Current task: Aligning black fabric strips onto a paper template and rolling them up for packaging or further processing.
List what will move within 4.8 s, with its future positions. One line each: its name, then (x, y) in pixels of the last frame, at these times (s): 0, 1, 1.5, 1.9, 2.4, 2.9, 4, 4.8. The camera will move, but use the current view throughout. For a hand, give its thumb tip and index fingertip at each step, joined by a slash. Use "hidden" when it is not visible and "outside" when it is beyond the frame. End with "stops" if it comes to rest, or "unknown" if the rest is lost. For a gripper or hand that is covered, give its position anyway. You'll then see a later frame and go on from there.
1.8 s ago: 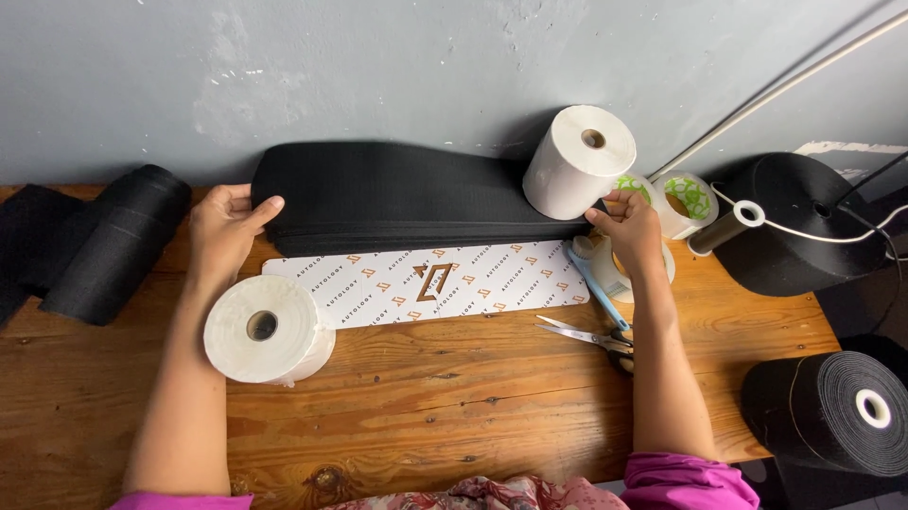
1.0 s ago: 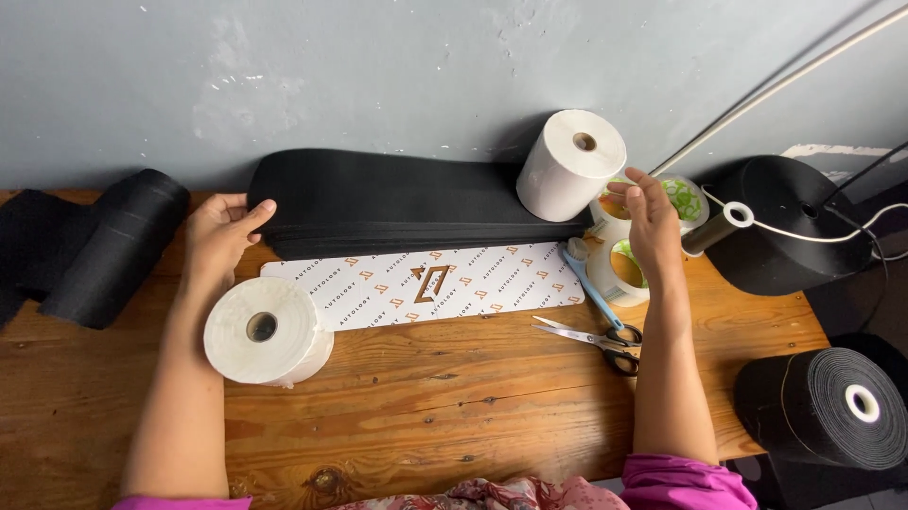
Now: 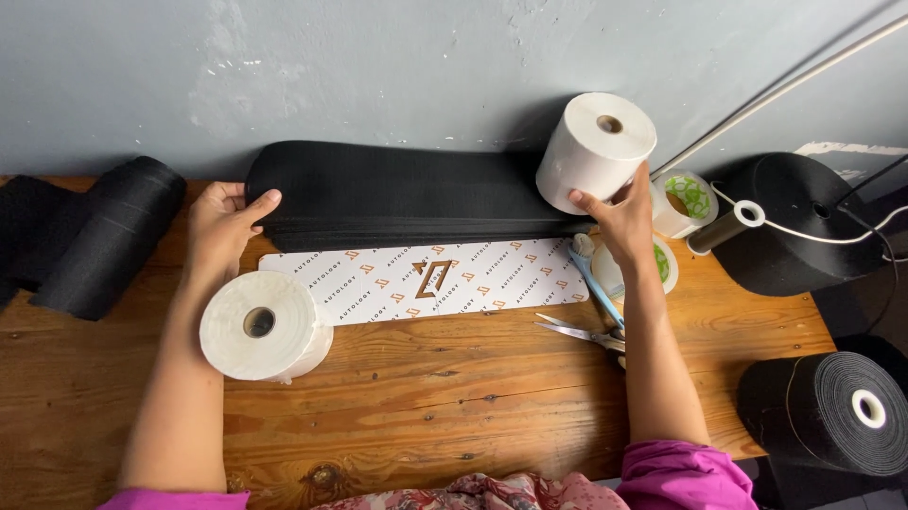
white label roll: (265, 326) (265, 326) (265, 326) (265, 326) (268, 325) (267, 319) (312, 150) (323, 154)
left hand: (282, 191)/(257, 191) (279, 185)/(254, 189) (280, 192)/(259, 184) (278, 192)/(257, 184) (280, 194)/(258, 182) (280, 193)/(256, 178) (277, 194)/(239, 171) (446, 228)/(448, 185)
right hand: (567, 191)/(620, 151) (557, 195)/(630, 156) (552, 225)/(623, 165) (557, 235)/(575, 185) (290, 390)/(260, 297) (276, 384)/(272, 302) (287, 199)/(329, 110) (505, 224)/(513, 246)

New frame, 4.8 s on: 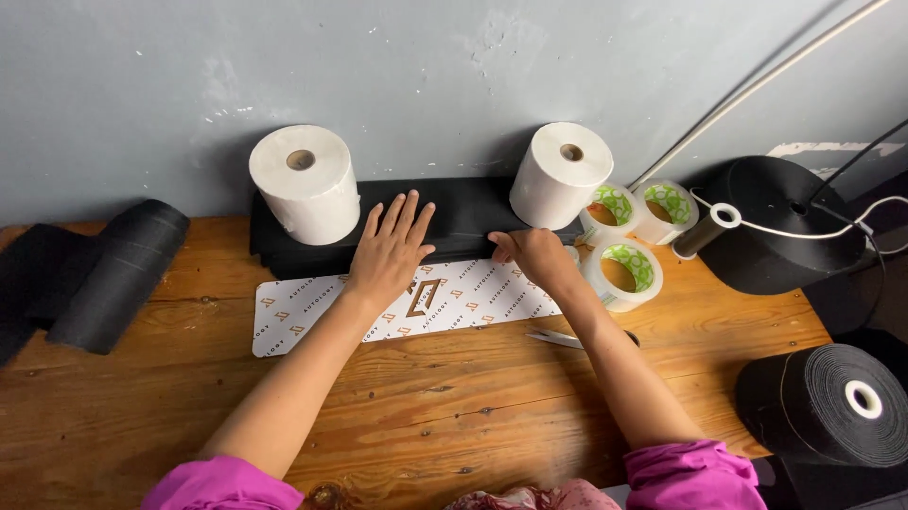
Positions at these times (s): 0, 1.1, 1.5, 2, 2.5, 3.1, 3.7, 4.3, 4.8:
left hand: (433, 246)/(432, 206) (477, 239)/(491, 209) (480, 237)/(499, 209) (483, 238)/(499, 209) (472, 238)/(474, 202) (461, 240)/(456, 203) (445, 250)/(457, 213) (396, 277)/(402, 256) (391, 254)/(386, 262)
right hand: (490, 239)/(500, 260) (549, 210)/(613, 155) (557, 186)/(634, 144) (531, 192)/(616, 144) (541, 207)/(611, 172) (530, 245)/(532, 251) (504, 250)/(504, 258) (471, 251)/(472, 257) (455, 253)/(462, 253)

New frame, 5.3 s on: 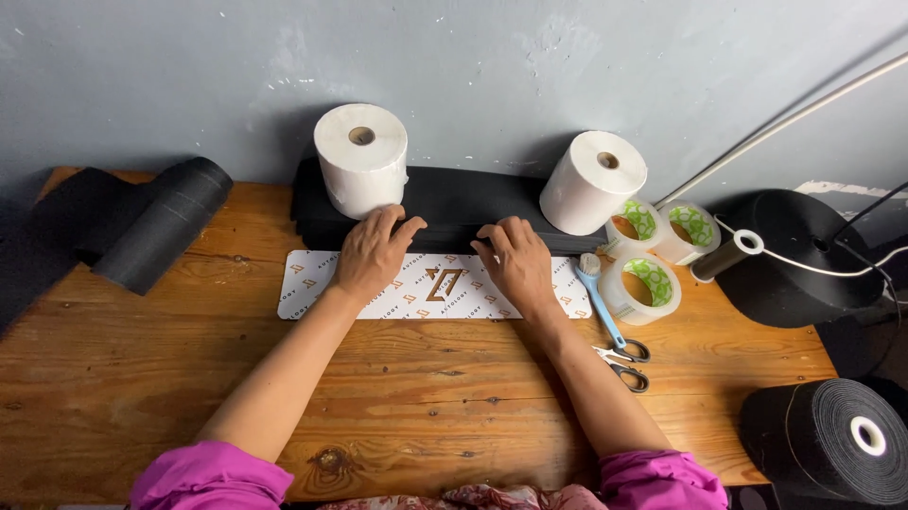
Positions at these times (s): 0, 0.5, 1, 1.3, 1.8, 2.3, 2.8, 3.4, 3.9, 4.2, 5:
clear tape roll with green core: (640, 289) (640, 289) (640, 289) (640, 289) (643, 289) (633, 284) (481, 192) stops
light blue brush: (600, 302) (600, 302) (600, 302) (600, 302) (600, 302) (600, 302) (600, 302) (600, 302) (600, 302) (598, 302) (626, 288)
left hand: (410, 233)/(417, 219) (403, 248)/(422, 220) (398, 257)/(422, 226) (349, 274)/(366, 256) (330, 264)/(343, 249) (324, 265)/(336, 252) (320, 263)/(334, 255) (322, 264)/(334, 258) (332, 265)/(342, 262) (337, 270)/(347, 266) (332, 273)/(341, 268)
right hand: (478, 240)/(484, 233) (458, 255)/(465, 210) (456, 240)/(469, 192) (438, 249)/(455, 201) (614, 320)/(626, 294) (624, 327)/(641, 292) (475, 218)/(477, 204) (481, 269)/(478, 243) (576, 318)/(593, 299) (573, 311)/(580, 293) (616, 301)/(630, 285)

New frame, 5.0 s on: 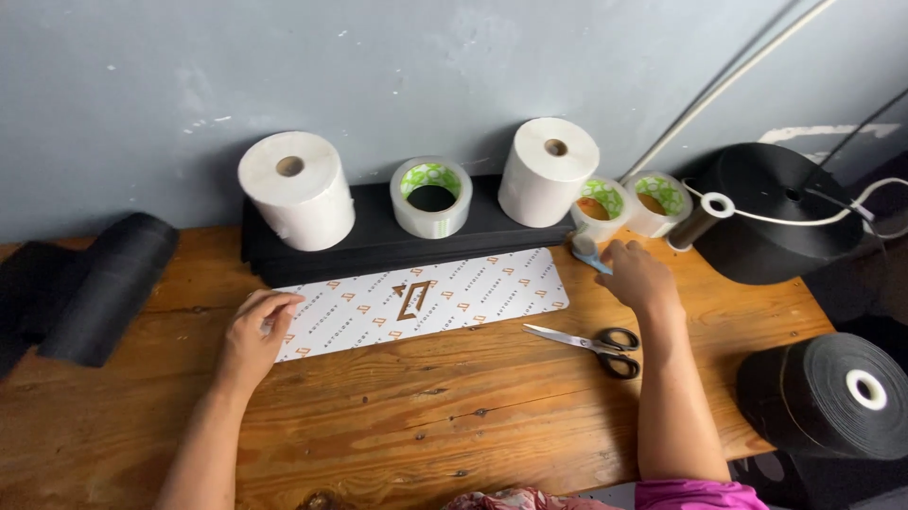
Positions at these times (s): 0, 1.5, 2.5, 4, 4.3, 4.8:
loose roll of black fabric strip: (108, 289) (180, 274) (163, 252) (337, 311) (336, 310) (328, 310)
left hand: (294, 305)/(302, 298) (177, 293)/(116, 269) (166, 312)/(137, 273) (325, 356)/(277, 266) (313, 336)/(300, 272) (323, 350)/(275, 260)
right hand: (595, 281)/(607, 262) (510, 310)/(502, 287) (508, 311)/(501, 286) (386, 346)/(365, 307) (396, 344)/(385, 335) (430, 329)/(417, 315)

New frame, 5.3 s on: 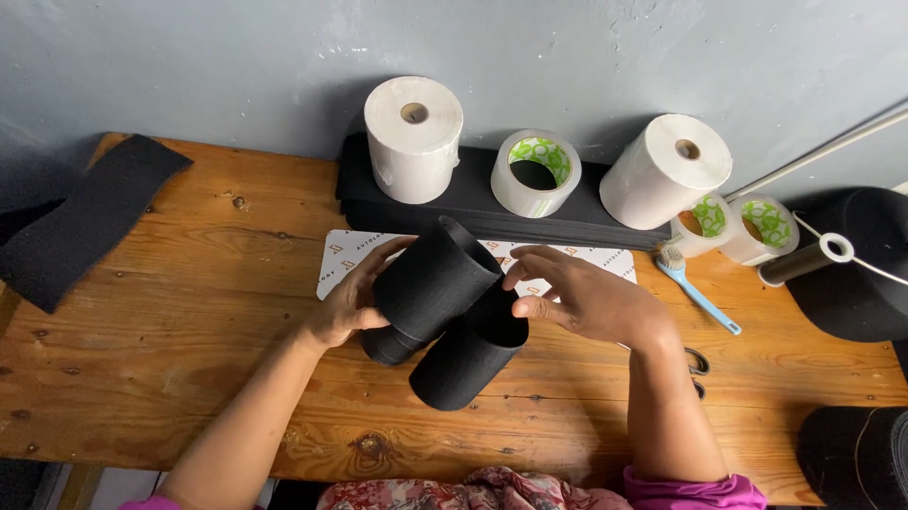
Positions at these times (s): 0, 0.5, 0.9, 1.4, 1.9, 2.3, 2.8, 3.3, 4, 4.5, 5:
loose roll of black fabric strip: (430, 289) (431, 266) (432, 256) (386, 290) (429, 336) (449, 332) (384, 294) (385, 278) (374, 252) (340, 237) (338, 243)
left hand: (387, 327)/(411, 240) (398, 284)/(397, 238) (402, 280)/(411, 230) (405, 272)/(427, 237) (403, 307)/(424, 289) (410, 387)/(444, 282) (339, 341)/(375, 260) (359, 324)/(372, 240) (361, 295)/(355, 228) (343, 270)/(325, 217) (331, 265)/(310, 202)
right hand: (504, 307)/(519, 290) (504, 303)/(491, 273) (501, 299)/(481, 257) (537, 301)/(496, 274) (544, 289)/(514, 282) (541, 278)/(519, 270) (584, 320)/(540, 318) (495, 329)/(503, 296) (475, 320)/(455, 317) (444, 312)/(447, 276) (443, 324)/(435, 259)

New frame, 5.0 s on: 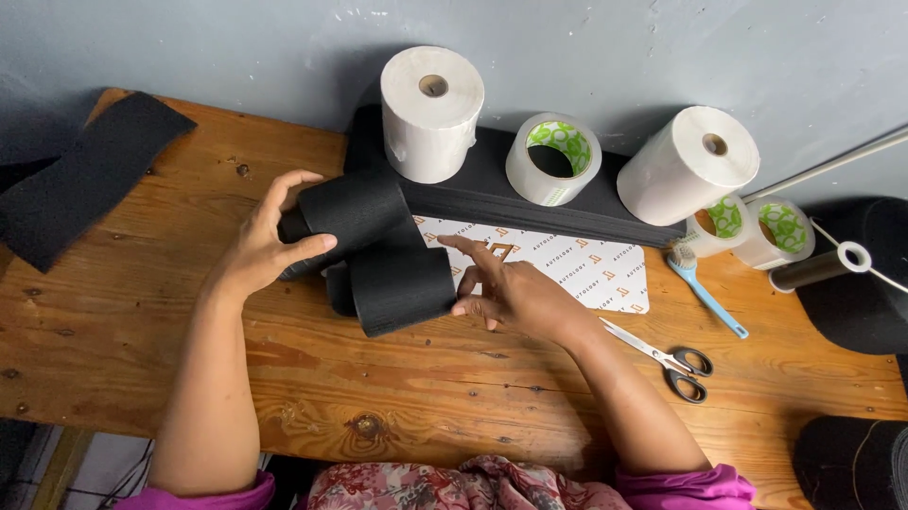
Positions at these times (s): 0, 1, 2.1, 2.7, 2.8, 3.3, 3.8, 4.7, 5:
loose roll of black fabric strip: (346, 222) (288, 190) (246, 221) (258, 227) (257, 227) (206, 217) (232, 243) stops
white printed paper template: (497, 255) (497, 255) (497, 255) (497, 255) (497, 255) (497, 255) (497, 255) (492, 271) (497, 284)
left hand: (338, 245)/(319, 177) (276, 232)/(252, 157) (346, 236)/(377, 232) (384, 257)/(395, 250) (389, 250)/(390, 246) (340, 213)/(329, 223) (451, 288)/(445, 244) (462, 305)/(429, 282) (460, 295)/(426, 281)
right hand: (451, 313)/(446, 245) (437, 318)/(422, 311) (447, 310)/(427, 306) (454, 315)/(455, 300) (457, 332)/(458, 312) (518, 292)/(514, 287) (496, 324)/(488, 317) (490, 312)/(504, 237) (505, 281)/(519, 249)

